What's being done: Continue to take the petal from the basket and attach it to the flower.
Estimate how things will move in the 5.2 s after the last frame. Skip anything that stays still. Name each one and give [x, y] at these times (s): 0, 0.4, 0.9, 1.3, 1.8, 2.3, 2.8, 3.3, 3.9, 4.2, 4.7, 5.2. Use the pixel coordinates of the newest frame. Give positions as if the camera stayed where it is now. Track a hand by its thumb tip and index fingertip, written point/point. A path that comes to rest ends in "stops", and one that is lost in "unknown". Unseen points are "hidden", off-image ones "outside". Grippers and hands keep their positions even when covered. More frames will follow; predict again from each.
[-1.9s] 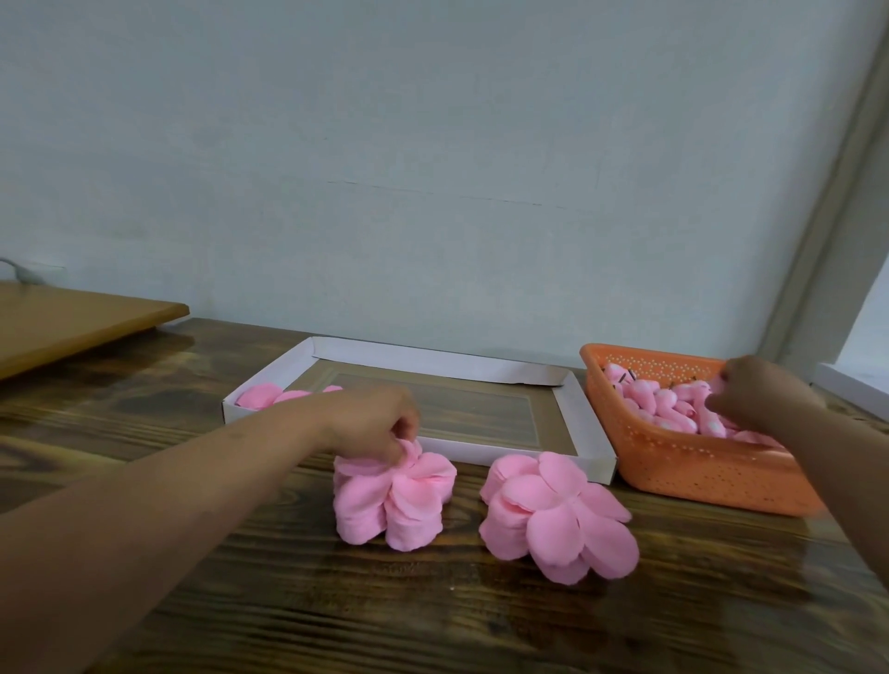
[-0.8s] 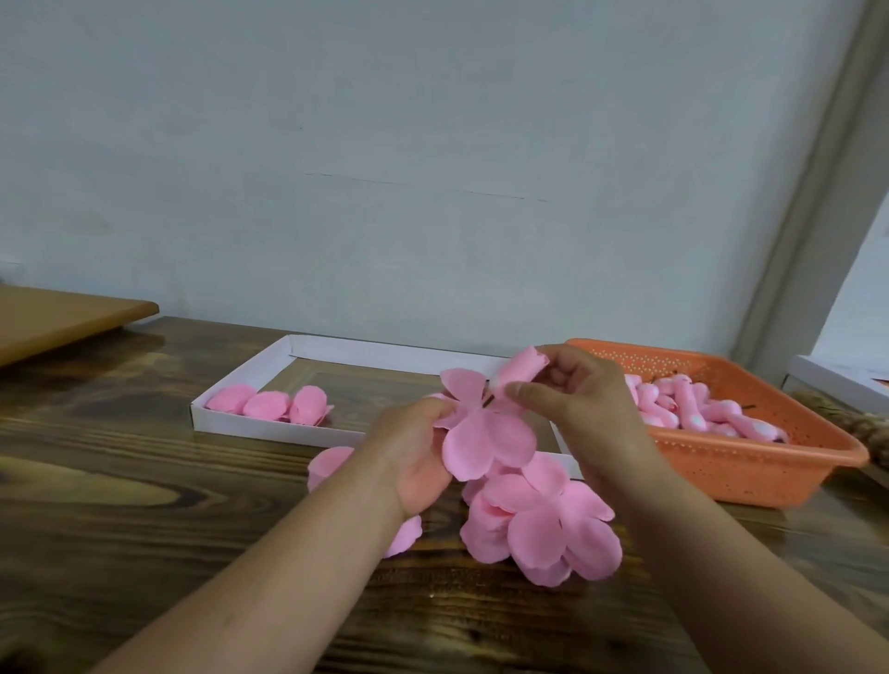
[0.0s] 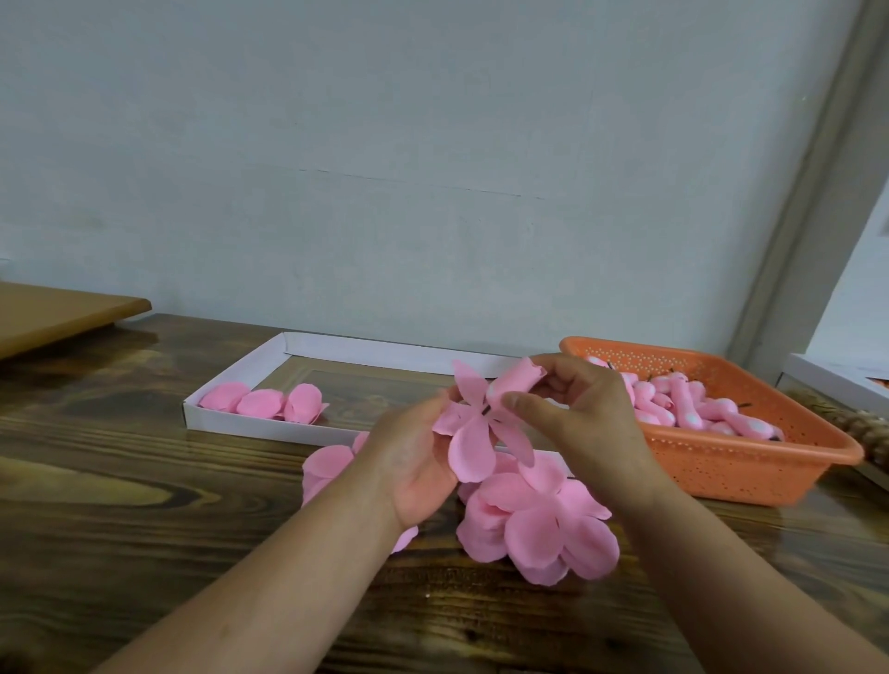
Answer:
pink five-lobed petal piece: [479, 424] [479, 405] [474, 425] [475, 429] [468, 429] [482, 429] [481, 431] [483, 432] [491, 439] [494, 446] [481, 440] [486, 437]
pink foam bud with stem: [515, 381] [506, 395] [494, 412] [493, 413] [483, 418] [502, 404] [504, 407] [496, 422] [497, 417] [501, 428] [486, 425] [491, 429]
left hand: [460, 413]/[497, 396] [468, 391]/[510, 399] [481, 412]/[488, 402] [479, 405]/[489, 402] [464, 406]/[477, 406] [495, 426]/[509, 412] [488, 421]/[499, 415] [466, 411]/[492, 423] [484, 424]/[519, 423] [492, 438]/[513, 446] [475, 437]/[507, 450] [484, 427]/[509, 427]
right hand: [504, 398]/[505, 379] [497, 412]/[497, 399] [483, 424]/[482, 402] [480, 422]/[495, 409] [462, 425]/[494, 428] [479, 410]/[491, 398] [493, 424]/[487, 415] [490, 430]/[473, 418] [485, 431]/[495, 396] [491, 445]/[489, 424] [477, 430]/[496, 432] [500, 433]/[492, 420]

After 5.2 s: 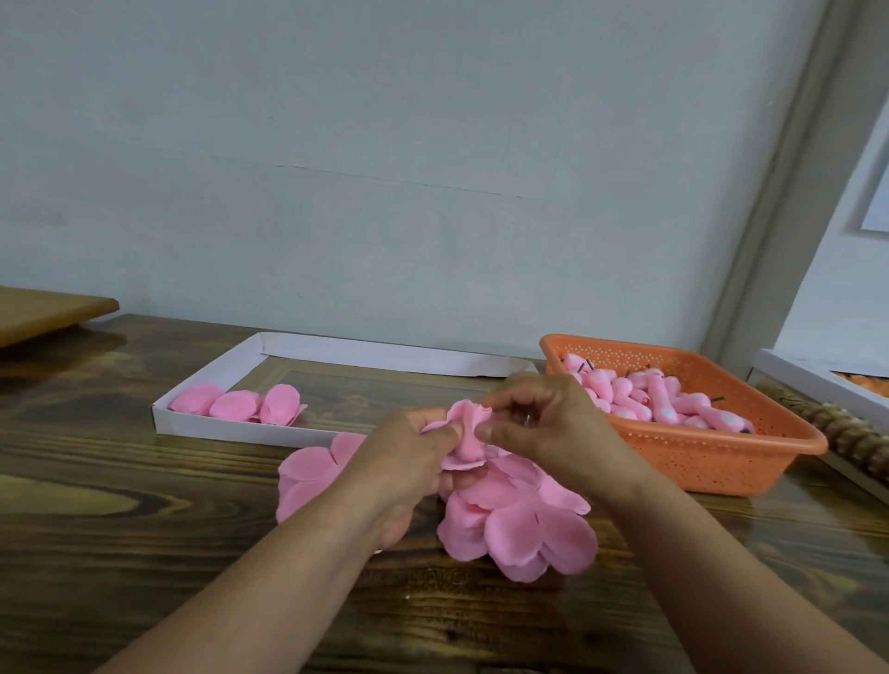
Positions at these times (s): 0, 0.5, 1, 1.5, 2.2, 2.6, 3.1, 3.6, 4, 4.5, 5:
pink five-lobed petal piece: [465, 435] [465, 437] [455, 430] [454, 460] [460, 437] [467, 439] [468, 446] [484, 436] [485, 432] stops
pink foam bud with stem: [471, 427] [473, 428] [476, 419] [463, 449] [470, 426] [474, 429] hidden hidden hidden hidden hidden
left hand: [464, 425]/[489, 425] [462, 424]/[490, 434] [443, 417]/[459, 426] [446, 395]/[472, 442] [439, 394]/[468, 418] [448, 437]/[470, 435] [470, 453]/[472, 442] [464, 402]/[469, 415] [475, 433]/[493, 418] [500, 423]/[507, 422] [509, 434]/[515, 422]
right hand: [480, 430]/[471, 418] [472, 438]/[468, 422] [468, 425]/[462, 410] [456, 459]/[450, 443] [462, 436]/[466, 398] [466, 434]/[464, 426] [460, 429]/[474, 440] [498, 407]/[506, 430] [507, 400]/[510, 425] [501, 399]/[508, 429] [500, 401]/[502, 429]

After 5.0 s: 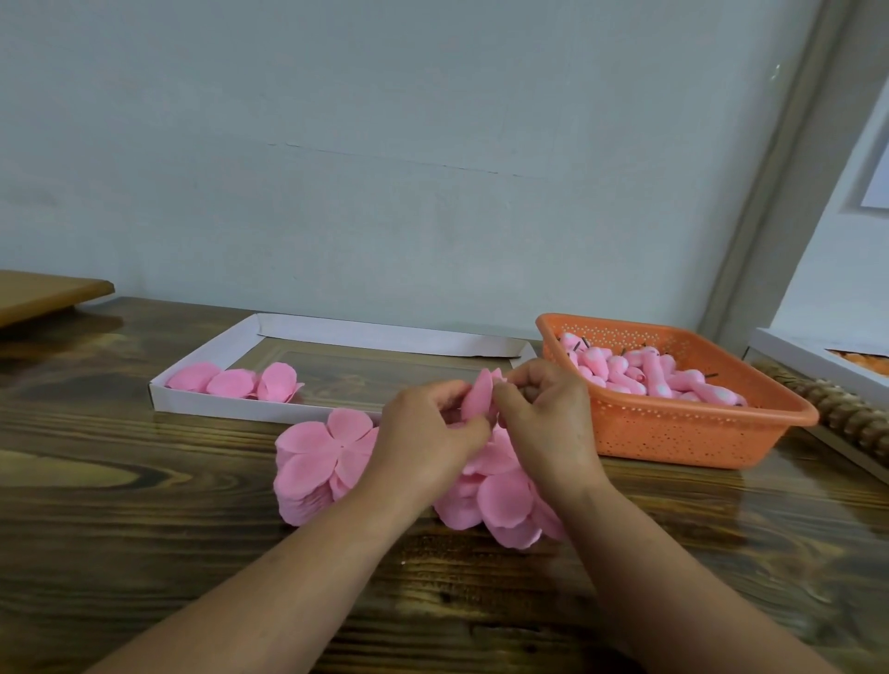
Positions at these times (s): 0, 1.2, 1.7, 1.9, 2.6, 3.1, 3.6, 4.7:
pink five-lobed petal piece: [482, 400] [479, 414] [477, 433] [483, 438] [478, 442] [468, 427] [483, 401] [485, 407]
pink foam bud with stem: hidden [488, 392] [481, 414] [483, 420] [477, 427] [467, 407] hidden hidden
left hand: [503, 405]/[509, 393] [438, 363]/[454, 368] [471, 401]/[494, 391] [477, 409]/[495, 407] [476, 417]/[498, 414] [477, 400]/[489, 390] [490, 414]/[509, 403] [483, 400]/[515, 400]
right hand: [494, 374]/[496, 401] [502, 378]/[493, 395] [486, 382]/[486, 403] [485, 389]/[487, 404] [483, 389]/[475, 394] [461, 464]/[432, 410] [469, 413]/[478, 412] [495, 388]/[502, 401]

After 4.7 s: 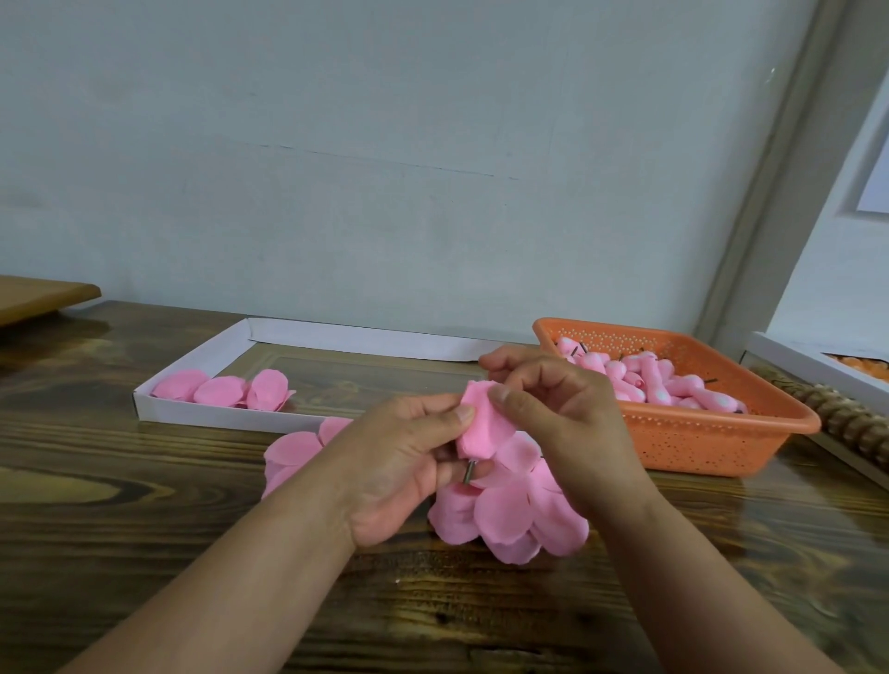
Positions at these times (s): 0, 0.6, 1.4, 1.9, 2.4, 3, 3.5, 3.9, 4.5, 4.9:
pink five-lobed petal piece: [482, 418] [477, 410] [470, 403] [475, 420] [482, 425] [452, 376] [455, 365] stops
left hand: [480, 411]/[513, 411] [468, 404]/[484, 408] [462, 402]/[493, 406] [475, 414]/[508, 419] [481, 421]/[511, 427] [449, 369]/[458, 363] [453, 364]/[470, 349] stops
right hand: [492, 397]/[500, 411] [493, 390]/[492, 402] [497, 435]/[480, 408] [495, 439]/[497, 436] [493, 432]/[504, 416] [428, 420]/[447, 391] [463, 388]/[481, 387] [449, 395]/[469, 362] [447, 400]/[457, 361] [459, 385]/[476, 368]

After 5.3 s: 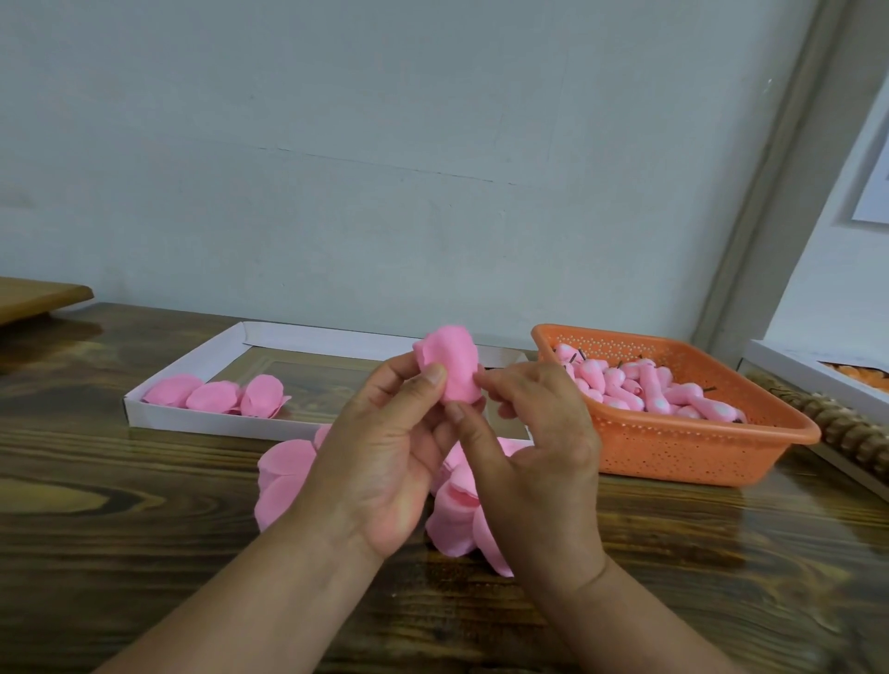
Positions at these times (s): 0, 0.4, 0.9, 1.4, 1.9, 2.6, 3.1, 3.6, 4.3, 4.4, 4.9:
pink five-lobed petal piece: [450, 364] [453, 368] [459, 373] [458, 366] [472, 389] [488, 412] [473, 404] [478, 401] [481, 393] [482, 394] [489, 401]
left hand: [443, 371]/[450, 347] [451, 376]/[464, 355] [457, 379]/[466, 354] [451, 380]/[460, 357] [470, 393]/[481, 367] [482, 415]/[473, 377] [460, 394]/[471, 395] [478, 406]/[482, 391] [477, 399]/[482, 374] [477, 402]/[482, 377] [497, 403]/[503, 385]
right hand: [458, 399]/[473, 375] [452, 405]/[448, 362] [453, 409]/[458, 366] [460, 381]/[475, 367] [491, 387]/[480, 387] [503, 415]/[498, 411] [492, 405]/[488, 409] [493, 406]/[488, 413] [493, 390]/[488, 368] [496, 397]/[482, 381] [494, 397]/[509, 412]

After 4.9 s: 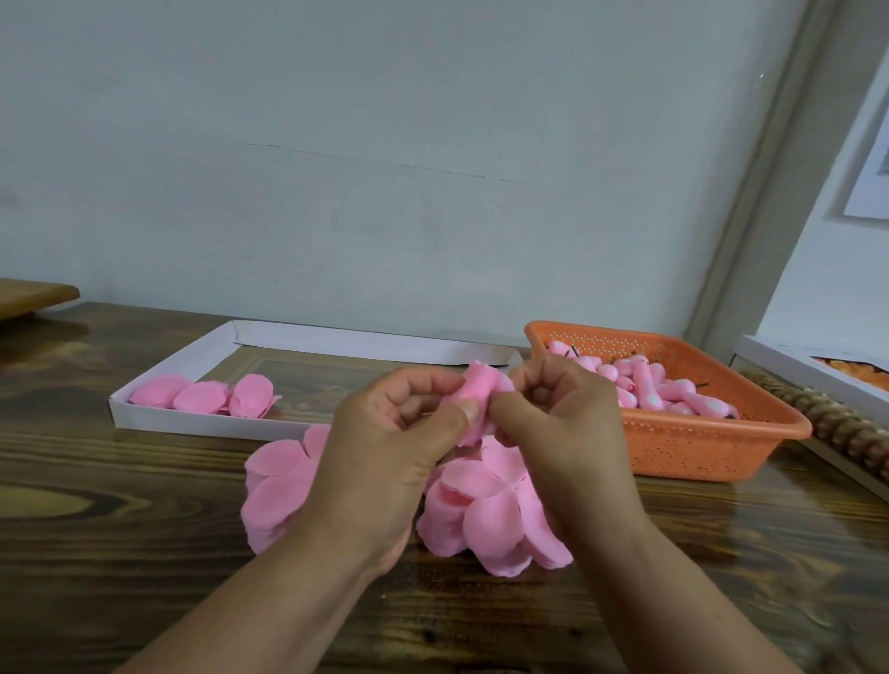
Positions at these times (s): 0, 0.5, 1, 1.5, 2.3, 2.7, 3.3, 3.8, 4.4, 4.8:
pink five-lobed petal piece: [478, 399] [458, 387] [478, 400] [466, 413] [443, 466] [384, 412] [392, 415] [392, 402] [447, 424] [471, 439]
left hand: [484, 402]/[491, 383] [481, 380]/[473, 373] [467, 404]/[501, 391] [469, 406]/[493, 410] [516, 472]/[485, 509] [420, 368]/[422, 401] [437, 377]/[462, 397] [457, 395]/[480, 417] [499, 428]/[491, 391] [541, 469]/[499, 366]
right hand: [484, 395]/[499, 410] [477, 394]/[476, 405] [483, 391]/[482, 404] [473, 395]/[483, 410] [427, 443]/[442, 438] [403, 440]/[416, 422] [402, 445]/[407, 438] [402, 457]/[406, 445] [423, 466]/[422, 393] [439, 480]/[448, 443]

